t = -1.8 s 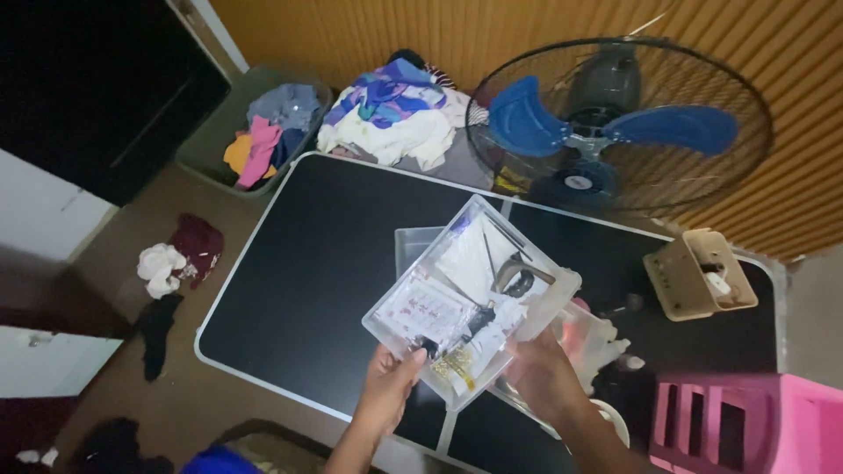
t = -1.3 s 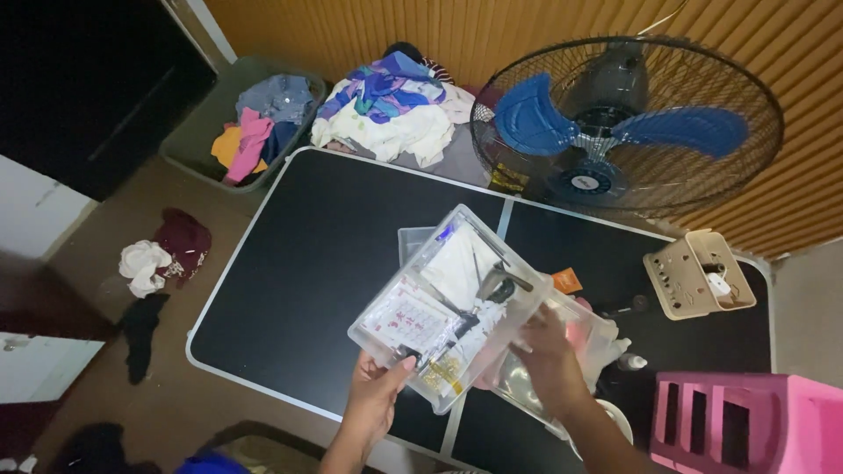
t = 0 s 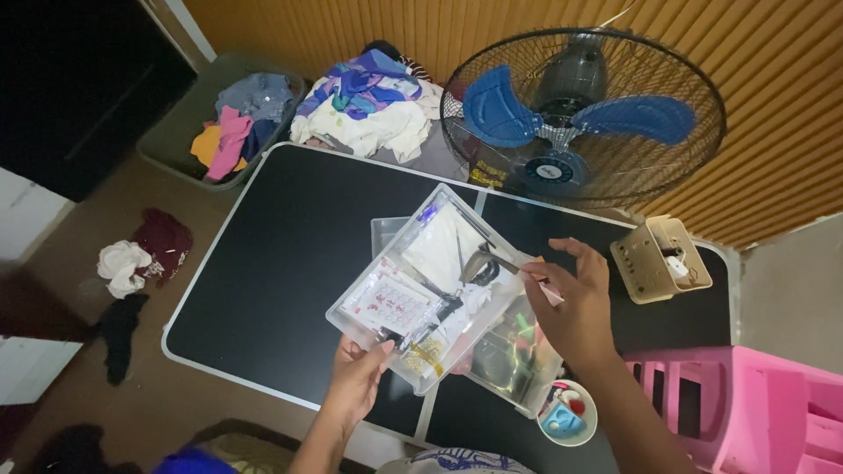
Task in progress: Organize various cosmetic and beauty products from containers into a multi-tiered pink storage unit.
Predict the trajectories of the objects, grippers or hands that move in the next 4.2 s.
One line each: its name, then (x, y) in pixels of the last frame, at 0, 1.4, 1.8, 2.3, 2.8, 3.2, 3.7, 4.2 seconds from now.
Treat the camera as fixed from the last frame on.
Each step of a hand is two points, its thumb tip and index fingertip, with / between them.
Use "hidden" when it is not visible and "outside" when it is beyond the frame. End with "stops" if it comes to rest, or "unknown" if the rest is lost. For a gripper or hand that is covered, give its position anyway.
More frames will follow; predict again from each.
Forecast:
clear plastic drawer: (429, 287) (466, 310) (455, 300) (445, 306) (444, 306) (445, 303) (414, 293) (356, 374)
stack of press-on nail packets: (393, 303) (429, 312) (434, 318) (516, 262) (533, 270) (600, 267) (651, 334) (593, 347)
left hand: (392, 341)/(374, 312) (424, 356)/(410, 317) (416, 342)/(403, 308) (407, 344)/(396, 309) (402, 343)/(394, 311) (401, 344)/(389, 314) (386, 347)/(375, 320) (343, 447)/(325, 418)
right hand: (526, 278)/(523, 268) (441, 332)/(445, 300) (449, 336)/(451, 307) (508, 276)/(529, 242) (530, 283)/(545, 254) (591, 275)/(602, 262) (647, 340)/(656, 339) (597, 350)/(594, 344)

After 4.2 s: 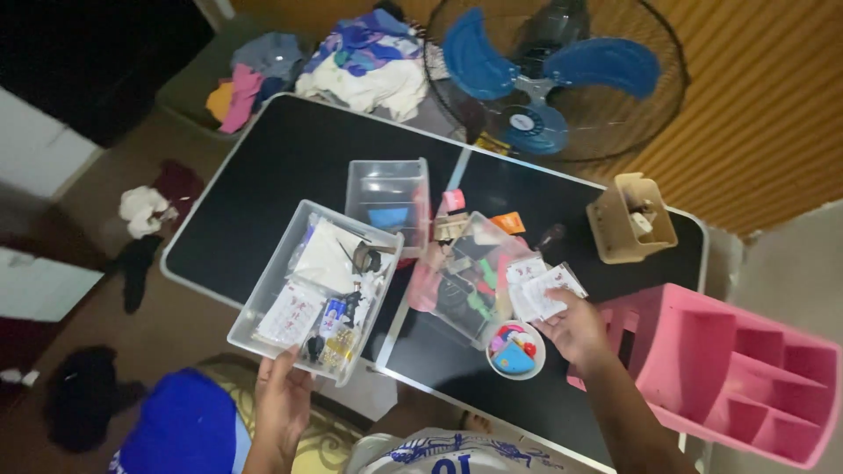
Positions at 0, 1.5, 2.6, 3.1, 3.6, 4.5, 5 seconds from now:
clear plastic drawer: (317, 291) (281, 216) (302, 215) (300, 220) (291, 218) (236, 164) (336, 193)
stack of press-on nail packets: (544, 290) (289, 232) (302, 238) (319, 244) stops
left hand: (297, 348)/(286, 326) (277, 260)/(251, 252) (293, 266)/(273, 246) (278, 264)/(254, 239) (263, 256)/(249, 238) (213, 203)/(216, 204) (293, 217)/(305, 218)
right hand: (547, 293)/(547, 290) (295, 200)/(315, 202) (323, 201)/(334, 208) (359, 243)/(353, 238) (343, 233)/(342, 240) (324, 255)/(331, 254) (399, 208)/(405, 208)

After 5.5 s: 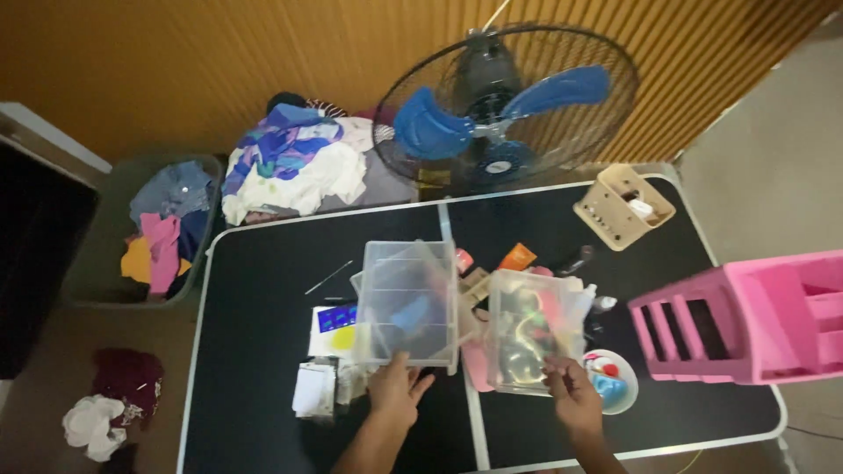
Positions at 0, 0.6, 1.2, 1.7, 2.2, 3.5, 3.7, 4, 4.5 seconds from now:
pink tiered storage unit: (751, 323) (751, 323) (751, 323) (751, 323) (679, 298) (744, 299) (735, 299) (735, 300) (766, 302)
left hand: (402, 350)/(404, 355) (426, 334)/(420, 342) (516, 345)/(520, 358) (668, 393)/(653, 346) (680, 346)/(665, 329) (705, 347)/(692, 328) (674, 351)/(669, 332) (664, 356)/(660, 328) (666, 377)/(636, 337)
right hand: (551, 367)/(546, 360) (629, 384)/(620, 385) (733, 412)/(716, 423) outside (832, 338)/(815, 320) outside (841, 337)/(837, 328) (836, 345)/(825, 328) outside

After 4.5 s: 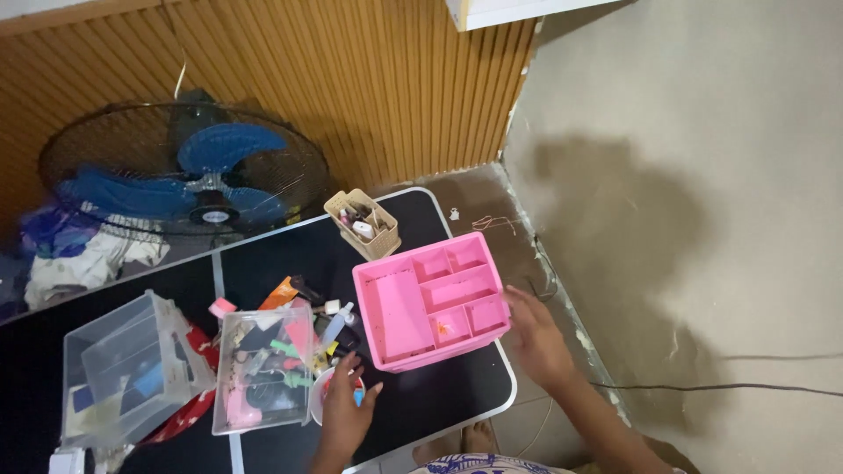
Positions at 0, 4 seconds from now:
left hand: (380, 385)/(355, 354) (385, 373)/(368, 365)
right hand: (519, 327)/(501, 294) (504, 254)/(503, 268)

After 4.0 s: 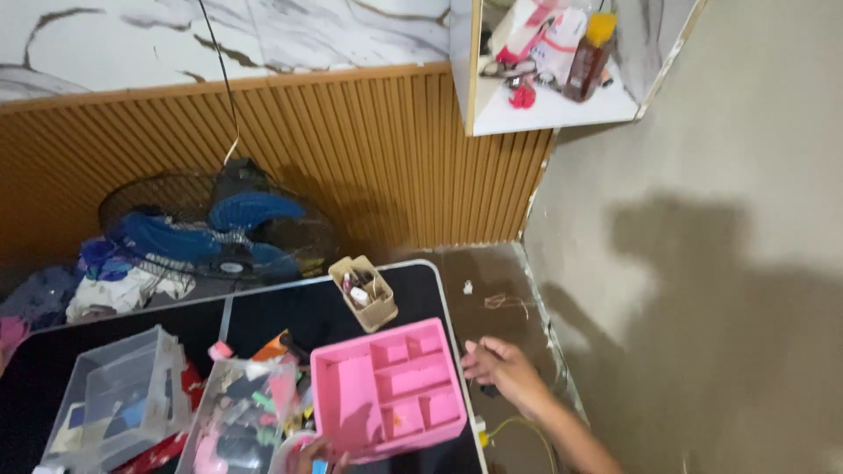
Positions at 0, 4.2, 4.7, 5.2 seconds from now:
right hand: (468, 346)/(467, 359) (524, 237)/(520, 206) (448, 406)/(460, 374) (451, 397)/(453, 395)

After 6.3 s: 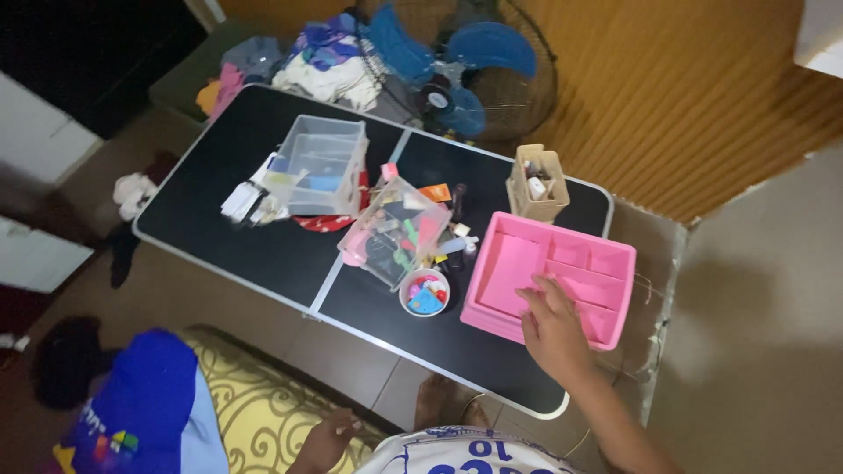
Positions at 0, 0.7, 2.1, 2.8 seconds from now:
left hand: (359, 425)/(362, 421) (323, 346)/(328, 341) (400, 280)/(412, 271) outside
right hand: (527, 312)/(517, 293) (521, 279)/(522, 263) (493, 424)/(511, 408) outside

